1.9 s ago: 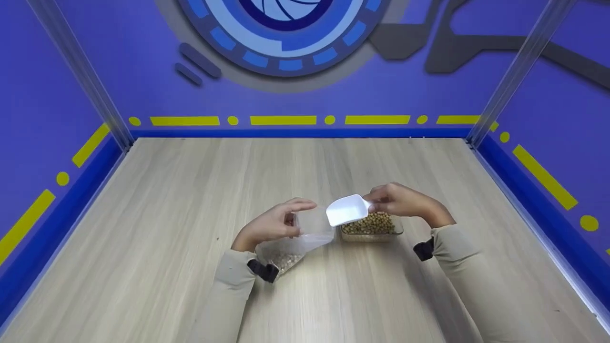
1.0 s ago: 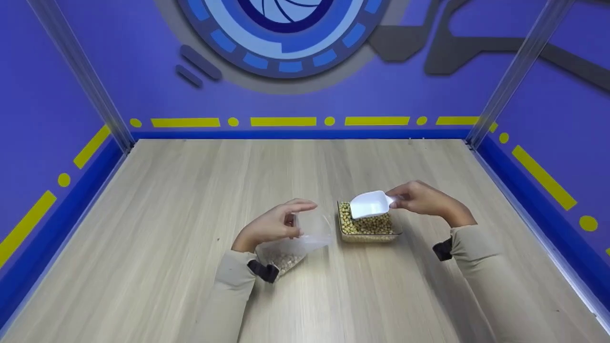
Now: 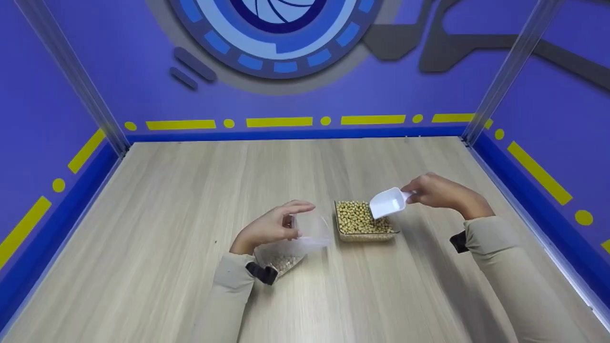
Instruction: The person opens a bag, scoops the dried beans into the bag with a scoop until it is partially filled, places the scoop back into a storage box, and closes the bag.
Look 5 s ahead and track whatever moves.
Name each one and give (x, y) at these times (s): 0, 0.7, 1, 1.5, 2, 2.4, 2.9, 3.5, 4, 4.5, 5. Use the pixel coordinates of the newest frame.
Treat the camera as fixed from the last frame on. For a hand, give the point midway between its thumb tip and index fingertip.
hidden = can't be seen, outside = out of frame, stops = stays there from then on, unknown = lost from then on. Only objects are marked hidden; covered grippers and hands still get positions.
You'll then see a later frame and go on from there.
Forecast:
white plastic scoop: (389, 202) (392, 202) (390, 202) (388, 203) (385, 206) (382, 210) (381, 211) (380, 211) (375, 212) (371, 214) (370, 214)
right hand: (407, 202) (409, 202) (407, 201) (404, 200) (401, 204) (395, 210) (394, 211) (393, 212) (389, 216) (383, 217) (382, 220)

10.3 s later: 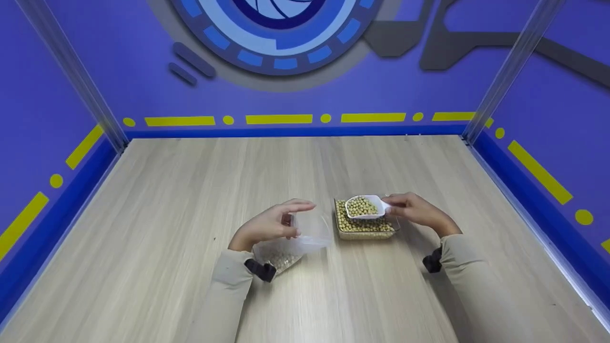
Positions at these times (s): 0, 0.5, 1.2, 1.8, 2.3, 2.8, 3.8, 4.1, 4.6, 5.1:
white plastic scoop: (367, 207) (368, 204) (362, 201) (352, 203) (343, 208) (338, 212) (335, 216) stops
right hand: (383, 211) (384, 209) (379, 206) (370, 207) (361, 210) (357, 213) stops

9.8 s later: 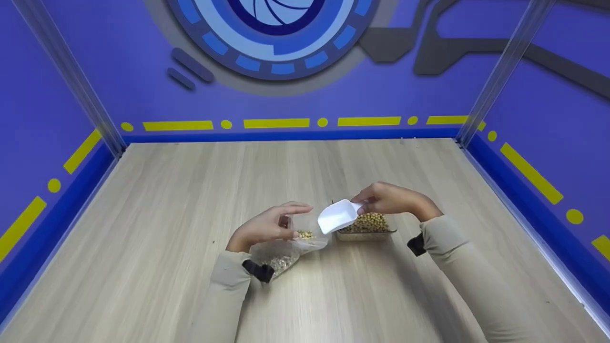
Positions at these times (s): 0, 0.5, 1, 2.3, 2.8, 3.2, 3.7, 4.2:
white plastic scoop: (339, 215) (358, 210) (374, 210) (385, 207) (379, 213) (380, 215) (378, 216) (374, 216)
right hand: (358, 214) (375, 210) (391, 207) (399, 204) (393, 210) (394, 216) (391, 216) (387, 215)

